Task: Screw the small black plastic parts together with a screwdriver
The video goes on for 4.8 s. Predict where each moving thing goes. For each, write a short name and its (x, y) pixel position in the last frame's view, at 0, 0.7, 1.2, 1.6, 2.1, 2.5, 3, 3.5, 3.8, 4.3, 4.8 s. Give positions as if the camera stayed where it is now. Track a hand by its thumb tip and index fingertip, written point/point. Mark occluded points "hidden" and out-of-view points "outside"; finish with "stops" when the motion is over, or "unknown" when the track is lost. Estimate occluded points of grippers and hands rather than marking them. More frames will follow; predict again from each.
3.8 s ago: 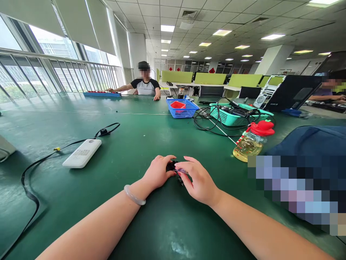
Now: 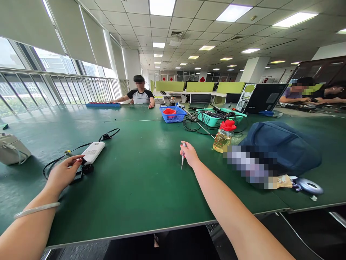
black plastic housing: (88, 169) (88, 168) (88, 169) (89, 170) (86, 169) (88, 169) (89, 169) (90, 168) (91, 169) (163, 160) (165, 160)
flat black plastic insert with metal contacts: (77, 176) (80, 175) (79, 175) (77, 173) (74, 171) (85, 165) hidden hidden hidden hidden hidden
left hand: (80, 158)/(83, 157) (83, 163)/(83, 163) (82, 164)/(83, 162) (90, 165)/(84, 163) (74, 172)/(75, 162) (83, 169)/(92, 158) (85, 170)/(94, 160) (88, 169)/(94, 157) (89, 168)/(89, 163) (161, 160)/(165, 152) (166, 162)/(165, 151)
right hand: (180, 145)/(180, 142) (180, 145)/(181, 142) (180, 145)/(181, 142) (180, 145)/(181, 142) (180, 145)/(181, 142) (180, 145)/(181, 142) (180, 145)/(181, 142) (180, 145)/(181, 142) (180, 145)/(180, 142) (185, 141)/(181, 147) (182, 143)/(186, 151)

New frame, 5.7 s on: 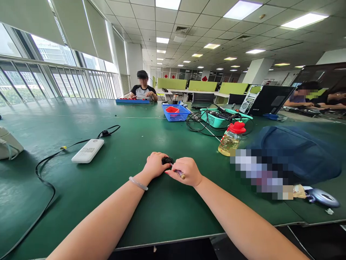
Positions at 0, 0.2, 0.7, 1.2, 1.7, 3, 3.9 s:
slim screwdriver: (178, 172) (176, 177) (176, 179) (176, 178) (179, 175) (179, 175) (185, 155)
right hand: (166, 171)/(175, 175) (163, 177)/(173, 178) (166, 176)/(173, 179) (165, 177)/(175, 179) (169, 171)/(176, 178) (170, 171)/(177, 177) (184, 150)/(185, 153)

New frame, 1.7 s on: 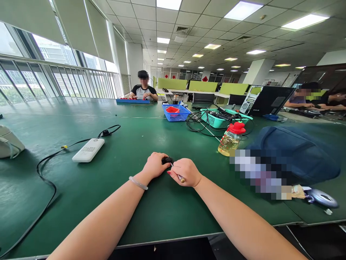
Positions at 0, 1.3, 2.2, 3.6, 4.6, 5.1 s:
slim screwdriver: (178, 174) (178, 174) (184, 154) stops
flat black plastic insert with metal contacts: hidden hidden (169, 159) (173, 166) stops
left hand: (169, 163)/(169, 159) (169, 164)/(168, 159) (169, 165)/(168, 158) (172, 169)/(172, 163) stops
right hand: (169, 170)/(176, 177) (169, 170)/(176, 176) (183, 150)/(185, 152) (185, 147)/(185, 153) (187, 150)/(189, 147) (187, 153)/(188, 147)

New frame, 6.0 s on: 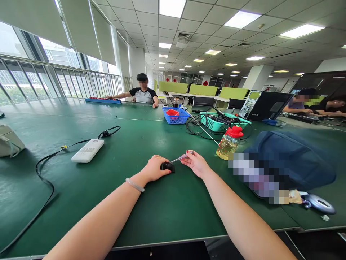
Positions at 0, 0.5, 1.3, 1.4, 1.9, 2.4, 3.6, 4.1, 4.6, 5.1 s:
slim screwdriver: (181, 157) (182, 157) (179, 158) (178, 159) (182, 155) (180, 154) (175, 158) (193, 155) (189, 161) (189, 161)
flat black plastic insert with metal contacts: (172, 168) (172, 168) (171, 171) (171, 171) (171, 171) (171, 171) (171, 171) (171, 171) (171, 171) (147, 171)
left hand: (170, 172)/(170, 164) (170, 171)/(171, 164) (166, 167)/(168, 159) (166, 167)/(168, 159) (166, 167)/(168, 159) (166, 168)/(167, 158) (166, 166)/(168, 158) (153, 160)/(160, 153) (170, 167)/(171, 156) (169, 174)/(170, 172)
right hand: (185, 151)/(188, 153) (186, 149)/(189, 152) (179, 154)/(181, 153) (176, 158)/(176, 155) (184, 150)/(186, 149) (183, 151)/(183, 150) (179, 156)/(175, 153) (198, 146)/(201, 144) (191, 150)/(192, 147) (192, 150)/(193, 148)

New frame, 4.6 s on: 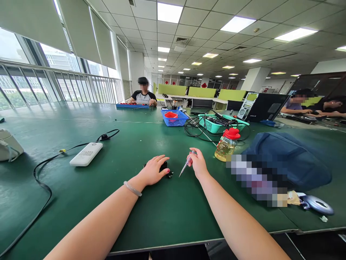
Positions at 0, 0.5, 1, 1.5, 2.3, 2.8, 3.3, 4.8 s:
black plastic housing: (163, 166) (164, 172) (92, 173) (72, 174) (74, 173) (76, 173) stops
flat black plastic insert with metal contacts: (170, 174) (145, 174) (108, 176) (64, 178) hidden hidden (58, 180) hidden
left hand: (168, 169)/(169, 159) (167, 177)/(168, 175) (95, 174)/(98, 173) (69, 162)/(74, 160) (71, 166)/(74, 164) (75, 169)/(78, 166) (64, 178)/(65, 167) (82, 169)/(81, 161)

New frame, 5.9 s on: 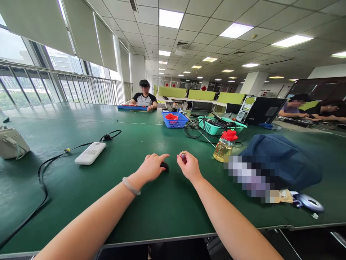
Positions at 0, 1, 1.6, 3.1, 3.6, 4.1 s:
slim screwdriver: (183, 157) (178, 167) (166, 182) (175, 164) (171, 165) (169, 167)
black plastic housing: (164, 167) (164, 168) (162, 167) (159, 163) (157, 161) (156, 161)
left hand: (163, 168)/(167, 156) (166, 171)/(166, 166) (164, 170)/(166, 166) (161, 166)/(160, 162) (158, 163)/(158, 159) (157, 163)/(157, 158)
right hand: (176, 156)/(180, 161) (171, 162)/(174, 170) (155, 185)/(161, 184) (168, 162)/(173, 166) (168, 168)/(168, 168) (169, 170)/(164, 170)

